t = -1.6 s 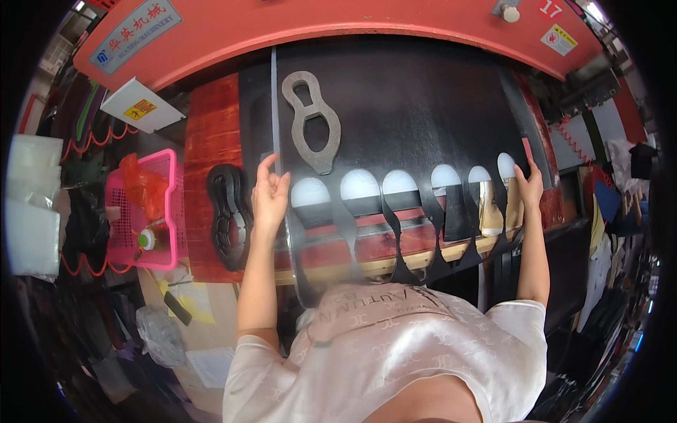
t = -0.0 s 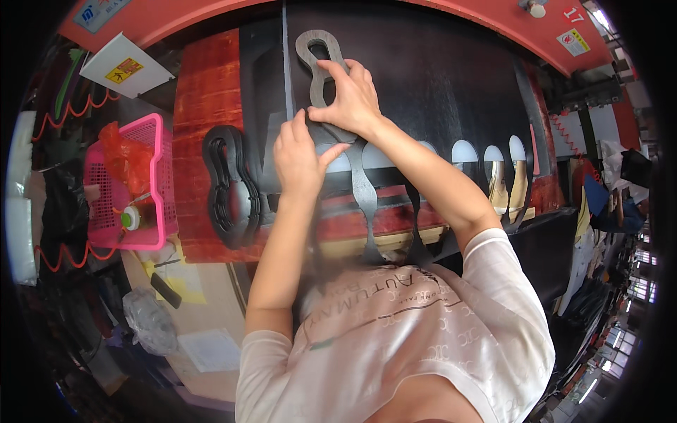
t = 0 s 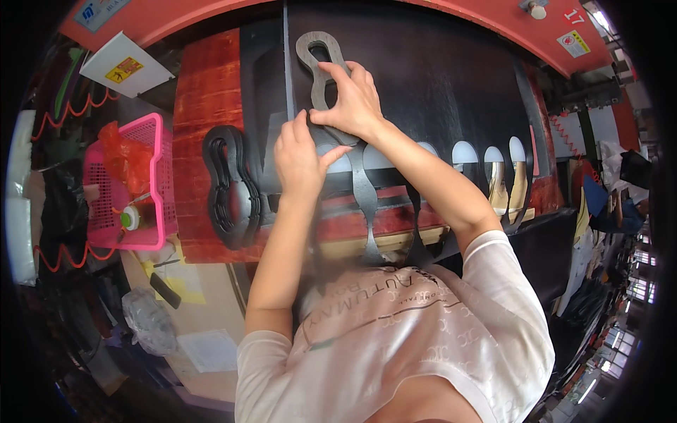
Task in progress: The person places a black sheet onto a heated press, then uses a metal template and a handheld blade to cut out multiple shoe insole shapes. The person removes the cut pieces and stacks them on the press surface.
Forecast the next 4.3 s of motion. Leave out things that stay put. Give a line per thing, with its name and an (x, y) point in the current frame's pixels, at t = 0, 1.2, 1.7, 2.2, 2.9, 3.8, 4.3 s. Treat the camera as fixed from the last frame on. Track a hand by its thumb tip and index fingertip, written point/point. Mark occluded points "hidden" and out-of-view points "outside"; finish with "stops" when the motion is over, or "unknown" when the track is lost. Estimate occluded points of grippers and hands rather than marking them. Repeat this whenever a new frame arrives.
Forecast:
metal sole-shaped cutting die: (327, 86) outside hidden hidden (366, 41) outside hidden
black rubber sheet with cutouts: (407, 123) (391, 41) (393, 19) (393, 16) (399, 98) (399, 98) (405, 39)
red sliding press table: (376, 144) (376, 144) (362, 50) (364, 50) (377, 114) (377, 114) (406, 35)
left hand: (345, 148)/(304, 113) (302, 5)/outside (358, 56)/(327, 30) (341, 80)/(335, 90) (332, 137)/(323, 100) outside (377, 79)/(366, 72)
right hand: (313, 116)/(323, 66) (393, 62)/(400, 35) (380, 87)/(389, 77) (388, 101)/(391, 96) (380, 71)/(372, 42) (406, 77)/(410, 64) (376, 89)/(383, 86)

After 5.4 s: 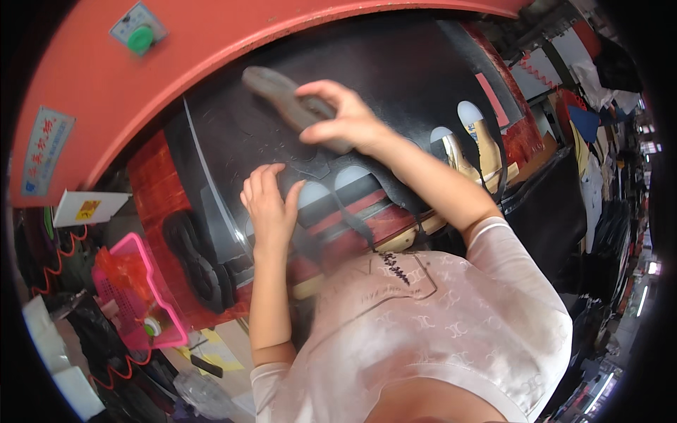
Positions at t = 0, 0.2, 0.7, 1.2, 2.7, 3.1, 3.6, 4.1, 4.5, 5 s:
metal sole-shaped cutting die: (293, 106) (328, 82) (319, 73) hidden (315, 89) (366, 73) (337, 44) stops
black rubber sheet with cutouts: (344, 148) (344, 148) (344, 148) (304, 46) (365, 137) (365, 137) (337, 73) (335, 47) (316, 53) (346, 87)
red sliding press table: (328, 169) (328, 169) (328, 169) (298, 79) (358, 164) (358, 164) (327, 103) (338, 62) (316, 71) (329, 98)
left hand: (300, 186)/(281, 169) (299, 172)/(284, 153) (287, 163)/(273, 148) (314, 141)/(304, 131) (331, 168)/(325, 157) (338, 178)/(330, 169) (361, 192)/(354, 176) (305, 111)/(296, 115) (312, 120)/(303, 125) (356, 191)/(347, 195)
right hand: (307, 143)/(295, 100) (339, 125)/(335, 83) (330, 117)/(324, 77) outside (332, 131)/(325, 80) (382, 120)/(382, 75) outside (355, 92)/(367, 85) (362, 99)/(374, 96) (403, 165)/(417, 157)

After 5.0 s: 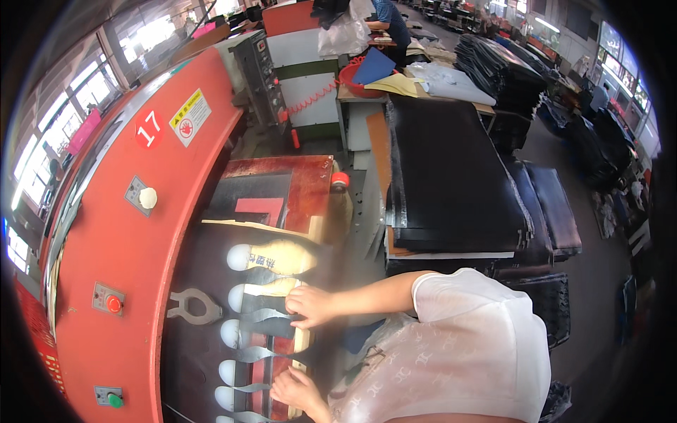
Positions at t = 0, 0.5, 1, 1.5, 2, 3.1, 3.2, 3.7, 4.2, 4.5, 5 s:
black rubber sheet with cutouts: (212, 333) (228, 317) (230, 269) (230, 269) hidden hidden hidden hidden hidden hidden hidden
red sliding press table: (233, 328) (234, 306) (220, 252) stops
left hand: (290, 369)/(291, 375) (304, 375)/(301, 379) (292, 376)/(285, 382) (315, 334)/(304, 340) (324, 283)/(310, 283) (335, 222)/(330, 222) (335, 224)/(330, 214) (358, 208)/(355, 198) (356, 211)/(354, 207) stops
right hand: (295, 324)/(294, 311) (312, 323)/(310, 312) (398, 228)/(400, 225) (445, 204)/(448, 194) stops

